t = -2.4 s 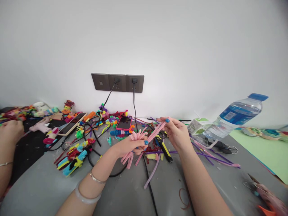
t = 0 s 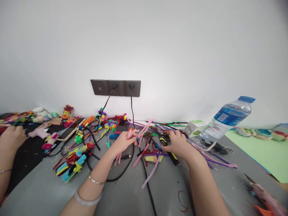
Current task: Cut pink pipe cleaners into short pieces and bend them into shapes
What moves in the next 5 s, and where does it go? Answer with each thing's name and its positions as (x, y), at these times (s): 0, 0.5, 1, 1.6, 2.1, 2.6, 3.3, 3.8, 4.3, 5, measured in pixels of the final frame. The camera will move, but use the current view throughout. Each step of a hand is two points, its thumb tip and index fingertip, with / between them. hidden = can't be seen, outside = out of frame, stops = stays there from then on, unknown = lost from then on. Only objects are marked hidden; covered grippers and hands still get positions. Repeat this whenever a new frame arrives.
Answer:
yellow and black pliers: (167, 146) (180, 134) (165, 133) (159, 135) (161, 131) (161, 133) (163, 132) (170, 132) (180, 135) (167, 147)
bunch of pink pipe cleaners: (127, 139) (128, 138) (127, 138) (126, 137) (130, 134) (131, 134) (131, 135) (128, 133) (123, 135) (135, 148)
right hand: (163, 146)/(165, 136) (178, 133)/(176, 128) (173, 123)/(160, 132) (165, 130)/(155, 134) (163, 128)/(156, 127) (162, 131)/(151, 129) (161, 124)/(151, 124) (168, 120)/(162, 122) (171, 127)/(172, 121) (160, 124)/(154, 128)

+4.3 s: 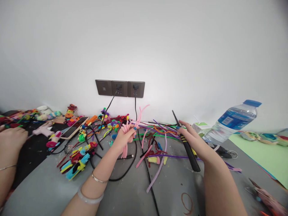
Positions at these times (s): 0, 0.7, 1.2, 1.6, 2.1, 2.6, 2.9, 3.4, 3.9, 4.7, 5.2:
yellow and black pliers: (184, 137) (171, 148) (180, 144) stops
bunch of pink pipe cleaners: (126, 136) (138, 149) (140, 150) (140, 149) (131, 141) (131, 140) (132, 140) (136, 141) (137, 142) (133, 140) (135, 141)
short pink pipe cleaner: (144, 139) hidden hidden hidden hidden hidden (151, 137) (145, 137) hidden hidden hidden
short pink pipe cleaner: (144, 157) (144, 157) (144, 157) (144, 157) (144, 157) (144, 157) (144, 157) (144, 157) (144, 157) (143, 154) (147, 140)
left hand: (138, 129)/(139, 130) (153, 144)/(153, 146) (157, 145)/(155, 147) (149, 134)/(152, 137) (135, 125)/(136, 128) (138, 125)/(137, 131) (140, 127)/(138, 132) (149, 135)/(147, 136) (148, 133)/(142, 137) (141, 130)/(141, 133) (148, 134)/(145, 134)
right hand: (175, 128)/(175, 122) (164, 126)/(158, 129) (163, 125)/(159, 129) (152, 136)/(152, 139) (155, 132)/(150, 131) (152, 141)/(143, 141) (153, 133)/(148, 132) (147, 136)/(151, 134) (147, 145)/(149, 146) (148, 155)/(147, 155) (145, 136)/(148, 137)

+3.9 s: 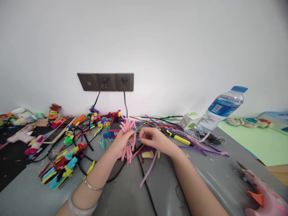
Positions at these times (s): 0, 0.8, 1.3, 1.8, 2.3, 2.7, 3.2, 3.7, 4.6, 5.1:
bunch of pink pipe cleaners: (128, 139) (124, 137) (125, 138) (122, 139) (128, 139) (127, 140) (130, 146) (131, 148) (141, 131) (143, 136)
short pink pipe cleaner: (137, 151) (134, 152) (137, 137) (133, 131) hidden hidden hidden hidden hidden hidden
single pink pipe cleaner: hidden hidden hidden hidden hidden hidden hidden hidden (151, 122) (145, 125)
left hand: (139, 129)/(134, 134) (132, 126)/(132, 129) (139, 129)/(137, 129) (137, 127)/(135, 126) (140, 128)/(139, 127) (135, 125)/(133, 132) (137, 125)/(141, 139) (136, 125)/(143, 139) (142, 139)/(143, 128) (141, 138)/(142, 128)
right hand: (139, 141)/(141, 142) (141, 151)/(139, 151) (136, 132)/(140, 132) (134, 129)/(132, 127) (132, 135)/(136, 136) (139, 122)/(141, 129) (136, 125)/(134, 122) (136, 129)/(133, 129) (158, 114)/(159, 118) (155, 115)/(156, 118)

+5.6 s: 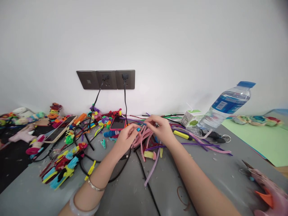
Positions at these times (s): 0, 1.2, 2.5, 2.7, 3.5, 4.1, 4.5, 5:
single pink pipe cleaner: (141, 133) (138, 136) (123, 134) (124, 132) (142, 122) (144, 123) (148, 124) (145, 122)
left hand: (139, 130)/(142, 130) (138, 131)/(137, 132) (129, 119)/(126, 129) (128, 119)/(127, 128) (128, 121)/(129, 120) (134, 123)/(135, 123) (140, 129)/(140, 126) (139, 130)/(138, 127)
right hand: (145, 122)/(145, 125) (174, 109)/(157, 106) (160, 108)/(139, 123) (160, 108)/(139, 122) (165, 106)/(145, 112) (150, 118)/(144, 116) (156, 112)/(150, 113) (144, 123)/(143, 121)

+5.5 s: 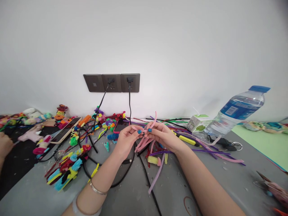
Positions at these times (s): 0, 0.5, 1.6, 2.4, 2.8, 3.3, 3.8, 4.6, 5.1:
single pink pipe cleaner: (150, 127) (148, 131) (150, 128) (148, 127) (148, 127) (146, 131) stops
right hand: (148, 129)/(147, 130) (148, 130)/(147, 129) (147, 128)/(151, 129) (148, 126)/(150, 126) (146, 127)/(148, 125) (142, 132)/(144, 134) (144, 130)/(145, 130) (146, 128)/(146, 130) (148, 128)/(146, 130)

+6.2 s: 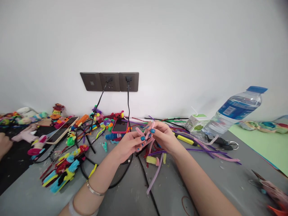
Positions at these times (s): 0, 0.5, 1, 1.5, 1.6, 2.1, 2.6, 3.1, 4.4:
single pink pipe cleaner: (147, 133) (146, 137) (147, 133) (145, 133) (145, 133) (144, 131) (144, 130) (143, 130) (141, 131)
left hand: (146, 137)/(145, 139) (152, 148)/(148, 149) (149, 141)/(147, 141) (143, 137)/(142, 137) (143, 136)/(141, 138) (144, 136)/(141, 135) (142, 134)/(141, 136) (142, 134)/(138, 137) (140, 133)/(139, 134)
right hand: (150, 130)/(148, 129) (144, 136)/(144, 135) (146, 130)/(147, 129) (146, 127)/(149, 127) (146, 127)/(149, 127) (146, 126)/(148, 127) (145, 127)/(146, 127) (144, 127)/(145, 125) (144, 130)/(142, 130)

